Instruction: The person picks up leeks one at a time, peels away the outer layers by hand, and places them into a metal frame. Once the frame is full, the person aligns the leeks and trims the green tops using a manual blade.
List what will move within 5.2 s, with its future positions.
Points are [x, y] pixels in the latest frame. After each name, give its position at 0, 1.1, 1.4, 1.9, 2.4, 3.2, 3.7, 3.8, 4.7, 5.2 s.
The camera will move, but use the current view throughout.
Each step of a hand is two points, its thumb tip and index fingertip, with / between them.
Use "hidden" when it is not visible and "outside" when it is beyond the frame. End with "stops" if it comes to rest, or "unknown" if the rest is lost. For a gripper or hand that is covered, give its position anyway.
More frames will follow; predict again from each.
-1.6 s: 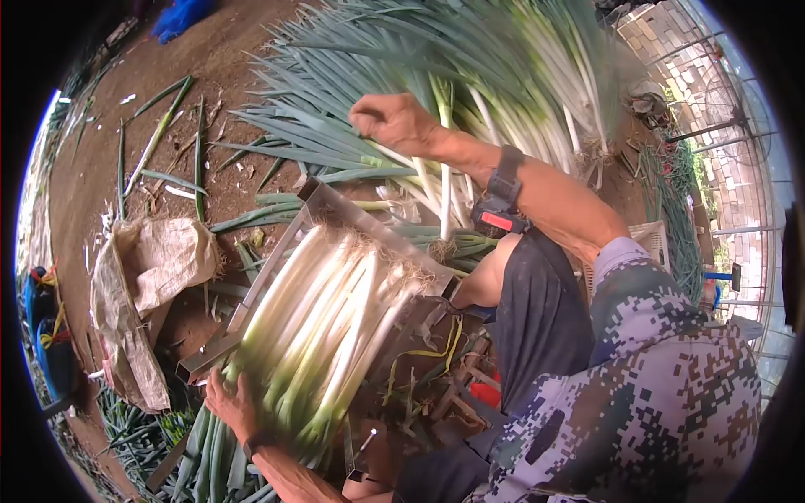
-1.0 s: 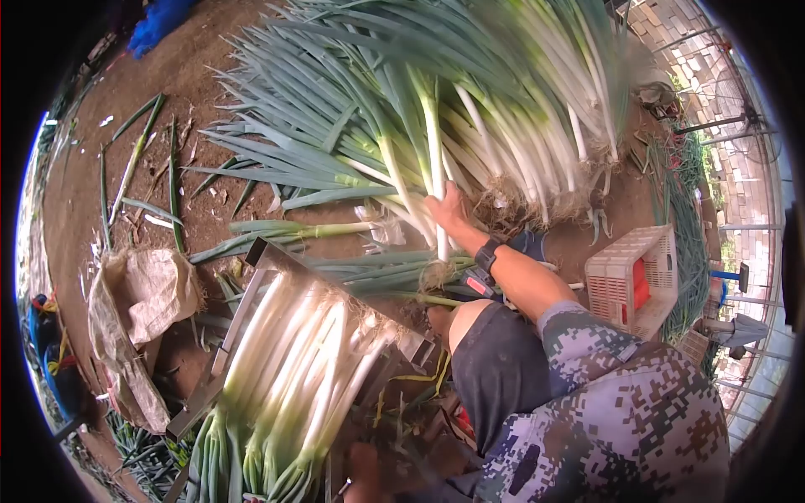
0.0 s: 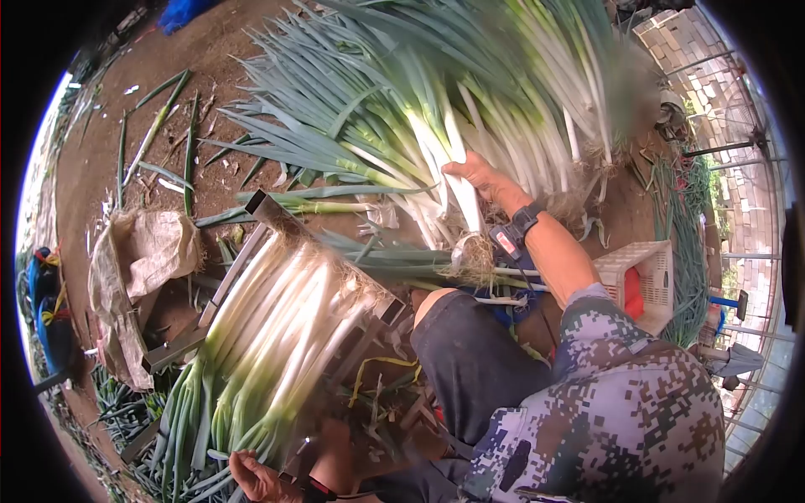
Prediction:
bunch of thick leeks with roots: [438, 126] outside hidden [231, 397] [238, 418] [275, 440] [279, 444] [280, 442] [284, 411] [291, 409]
left hand: [242, 458]/[231, 451] [273, 484]/[267, 478] [280, 481]/[266, 480] [273, 486]/[255, 484] [260, 473]/[240, 474] [273, 452]/[261, 443] [281, 450]/[266, 445] [282, 449]/[269, 445] [297, 425]/[269, 427] [274, 422]/[264, 417]
right hand: [440, 169]/[439, 163] outside/[506, 495] outside [265, 313]/[243, 313] [269, 347]/[247, 341] [329, 379]/[308, 368] [329, 376]/[316, 367] [331, 375]/[317, 365] [311, 359]/[300, 345] [311, 369]/[316, 357]

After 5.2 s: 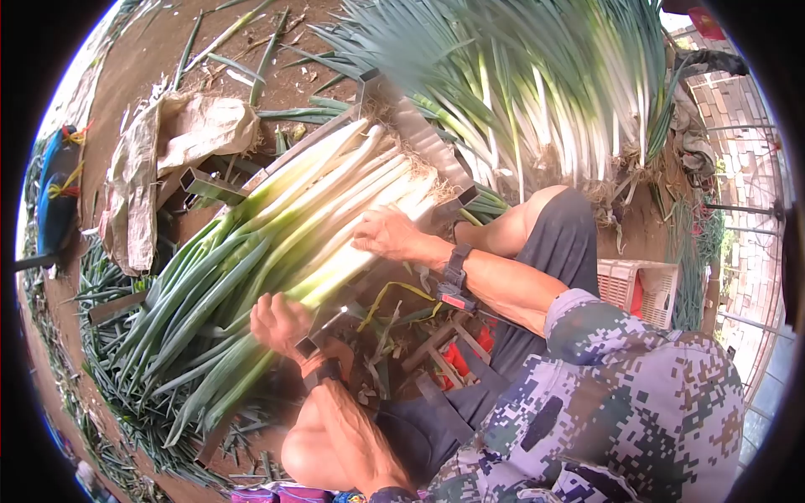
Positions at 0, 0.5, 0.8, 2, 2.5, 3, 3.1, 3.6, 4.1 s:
bunch of leeks with blue-green leaves: hidden hidden [494, 212] [494, 212] [512, 237] [543, 222] [532, 213] [539, 220] [382, 283]
pair of thin leeks: hidden hidden [510, 125] [510, 125] [526, 175] [548, 172] [535, 165] [533, 169] [421, 178]
left hand: [285, 305]/[277, 293] [282, 299]/[275, 290] [273, 306]/[263, 299] [252, 317]/[241, 313] [251, 321]/[240, 316] [252, 308]/[240, 304] [247, 304]/[236, 300] [261, 353]/[250, 344] [421, 359]/[424, 293]
right hand: [353, 249]/[360, 240] [504, 175]/[492, 157] [516, 222]/[514, 222] [549, 260]/[550, 250] [536, 276]/[538, 267] [568, 263]/[555, 260] [563, 260]/[550, 256] [577, 266]/[545, 244] [527, 369]/[461, 320]

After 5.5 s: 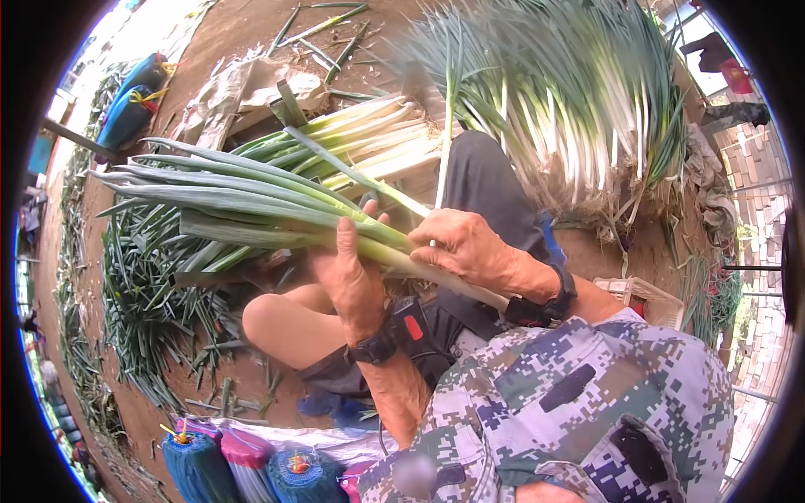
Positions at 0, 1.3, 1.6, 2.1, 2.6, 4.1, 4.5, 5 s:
bunch of leeks with blue-green leaves: [352, 233] [355, 235] [350, 236] [347, 238] [344, 242] [329, 252] [310, 268] [207, 241]
pair of thin leeks: [402, 197] [408, 201] [410, 203] [410, 204] [412, 207] stops
left hand: [344, 219]/[320, 200] [358, 220]/[323, 203] [353, 223]/[317, 205] [349, 226]/[318, 208] [341, 225]/[317, 208] [335, 251]/[328, 232] [304, 271]/[300, 243] [135, 282]/[166, 199]
right hand: [416, 257]/[415, 241] [425, 243]/[434, 240] [425, 247]/[430, 244] [425, 246]/[435, 241] [435, 274]/[438, 263] [439, 295]/[428, 289] [442, 325]/[425, 316] [407, 206]/[373, 178]

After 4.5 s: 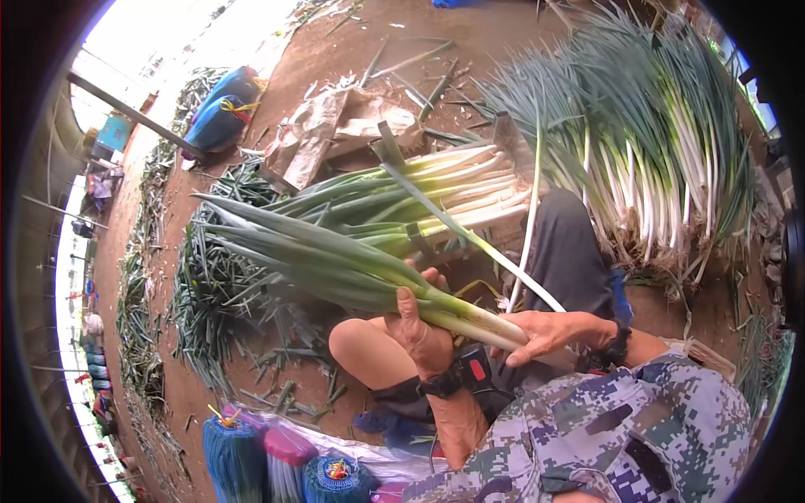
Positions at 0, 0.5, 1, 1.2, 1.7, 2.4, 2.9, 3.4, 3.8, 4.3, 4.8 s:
bunch of leeks with blue-green leaves: [402, 292] [322, 254] [387, 206] [390, 197] [412, 215] [403, 215] [403, 215] [403, 215] [403, 215] hidden hidden
pair of thin leeks: [497, 255] [497, 255] [497, 255] [497, 255] [497, 255] [511, 261] [515, 219] [726, 229] [399, 133] [409, 199] [432, 181]
left hand: [399, 293]/[398, 270] [257, 274]/[288, 215] [358, 222]/[349, 215] [384, 208]/[371, 179] [398, 229]/[394, 200] [398, 230]/[398, 205] [399, 219]/[396, 199] [404, 228]/[401, 208] [406, 231]/[400, 216] [387, 216]/[383, 205] [401, 203]/[402, 189]
right hand: [506, 354]/[492, 346] [490, 252]/[465, 226] [469, 192]/[462, 187] [477, 186]/[468, 180] [527, 182]/[533, 171] [505, 235]/[508, 247] [519, 231]/[514, 242] [750, 263]/[730, 241] [556, 52]/[528, 38] [433, 202]/[435, 190] [467, 178]/[465, 168]

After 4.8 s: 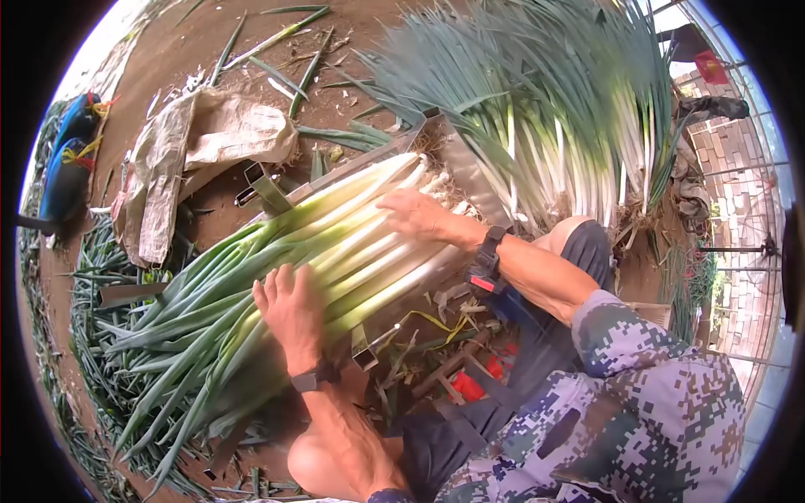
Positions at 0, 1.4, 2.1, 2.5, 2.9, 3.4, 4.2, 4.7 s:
bunch of long white-stemmed leeks: hidden [512, 143] [506, 163] [499, 164] [525, 152] [594, 212] [693, 469] [283, 285]
left hand: [309, 287]/[304, 268] [345, 247]/[330, 243] [347, 244]/[332, 241] [339, 250]/[330, 241] [310, 241]/[309, 236] [362, 429]/[361, 394] [368, 400]/[358, 376] [292, 398]/[281, 380]
right hand: [386, 221]/[378, 204] [548, 156]/[551, 156] [529, 203]/[530, 198] [520, 211]/[526, 199] [556, 215]/[551, 206] [608, 283]/[593, 274] [668, 458]/[653, 382] [414, 243]/[393, 227]

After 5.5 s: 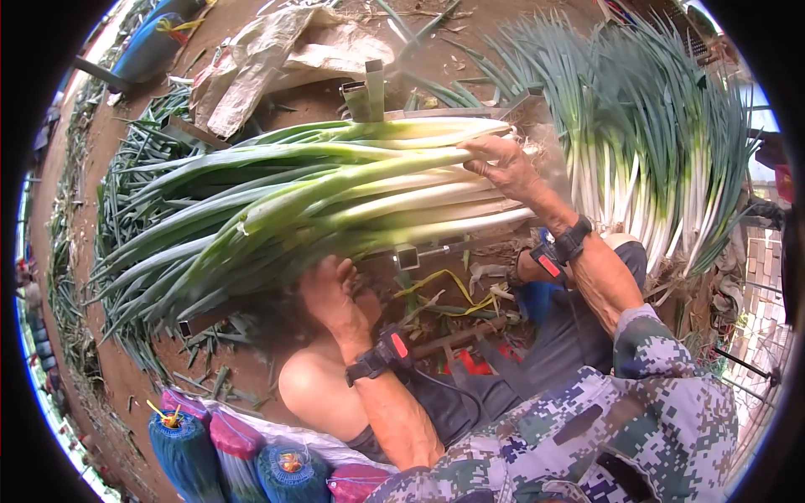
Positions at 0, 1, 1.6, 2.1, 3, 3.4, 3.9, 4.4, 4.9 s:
bunch of long white-stemmed leeks: [352, 170] [373, 170] [371, 229] [366, 229] [362, 161] [397, 210] [378, 190] [387, 157] [392, 148]
left hand: [324, 261]/[319, 257] [310, 183]/[316, 163] [364, 261]/[364, 234] [367, 267]/[364, 236] [346, 210]/[336, 191] [374, 221]/[365, 201] [362, 206]/[351, 192] [361, 148]/[350, 121] [382, 153]/[363, 135]
right hand: [465, 166]/[460, 147] [456, 181]/[467, 149] [488, 230]/[486, 214] [473, 220]/[472, 203] [486, 170]/[486, 147] [472, 211]/[471, 191] [458, 152]/[462, 129] [466, 158]/[468, 139] [490, 136]/[496, 121]

